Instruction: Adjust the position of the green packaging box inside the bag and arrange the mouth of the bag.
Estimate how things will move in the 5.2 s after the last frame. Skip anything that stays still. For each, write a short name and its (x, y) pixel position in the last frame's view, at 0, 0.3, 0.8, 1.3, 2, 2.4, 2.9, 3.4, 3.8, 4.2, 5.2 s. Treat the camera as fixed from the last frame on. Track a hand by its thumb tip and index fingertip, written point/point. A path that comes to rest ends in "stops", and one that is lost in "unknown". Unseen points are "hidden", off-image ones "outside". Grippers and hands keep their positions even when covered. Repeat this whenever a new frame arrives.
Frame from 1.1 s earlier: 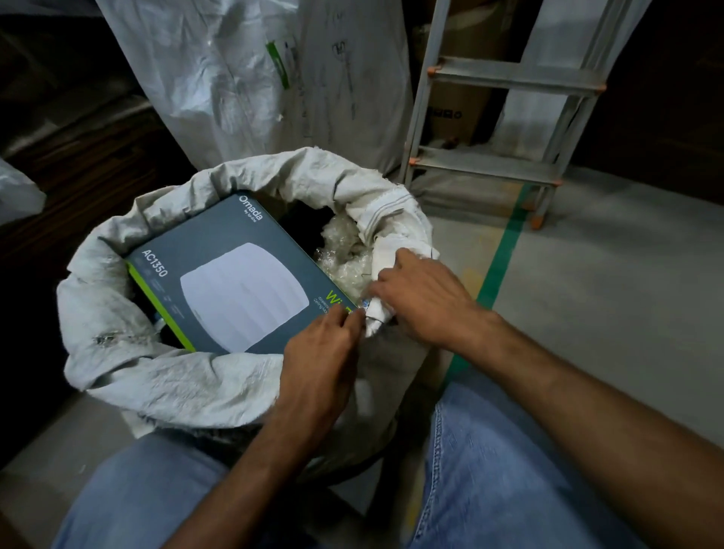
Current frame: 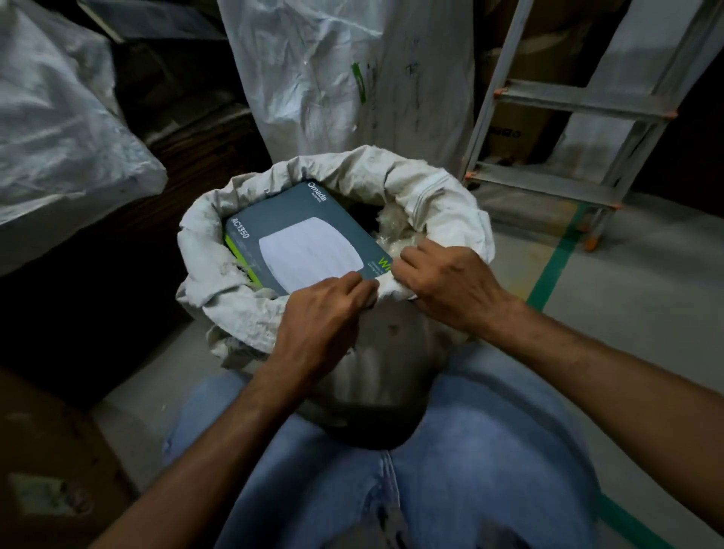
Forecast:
white woven sack: (337, 283) (335, 278) (331, 267) (318, 274) (344, 250) (340, 252) (330, 246) (337, 259) (322, 248) (330, 256) (320, 257)
left hand: (353, 313)/(366, 295) (338, 366)/(351, 317) (337, 379)/(343, 353) (379, 228)/(413, 191) (414, 190)/(399, 192) (369, 180)/(358, 177) (336, 164)/(331, 169) (306, 162)/(296, 186) (253, 175)/(249, 190) (229, 210)/(230, 222) (189, 246)/(182, 249)
right hand: (409, 269)/(411, 278) (424, 331)/(411, 326) (390, 355)/(382, 349) (415, 260)/(430, 223) (419, 206)/(427, 188) (418, 193)/(424, 185) (375, 174)/(384, 175) (331, 154)/(330, 159) (289, 181)/(283, 174) (255, 196)/(246, 190) (201, 222)/(203, 219)

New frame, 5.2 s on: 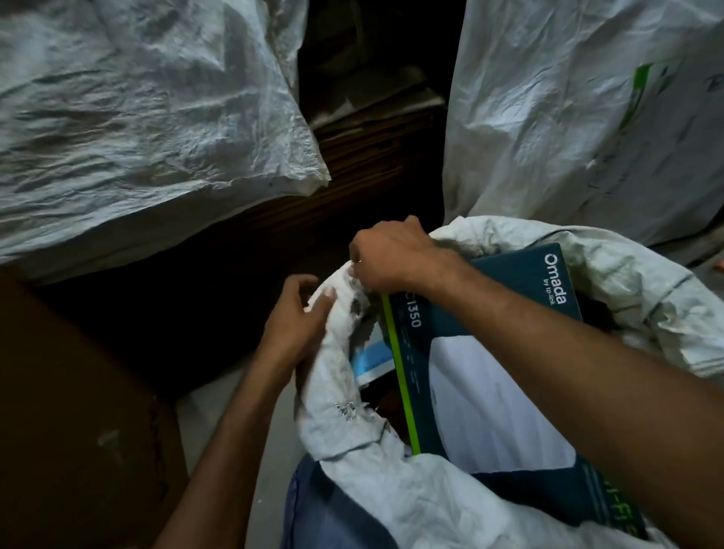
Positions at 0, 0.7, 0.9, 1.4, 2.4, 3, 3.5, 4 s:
white woven sack: (509, 385) (542, 445) (548, 484) (544, 513) (543, 515) (535, 500) (553, 513) (542, 499)
left hand: (330, 295)/(318, 291) (349, 393)/(305, 379) (385, 462)/(352, 436) unknown
right hand: (355, 272)/(356, 261) (380, 543)/(369, 499) outside/(423, 477) outside outside outside outside outside

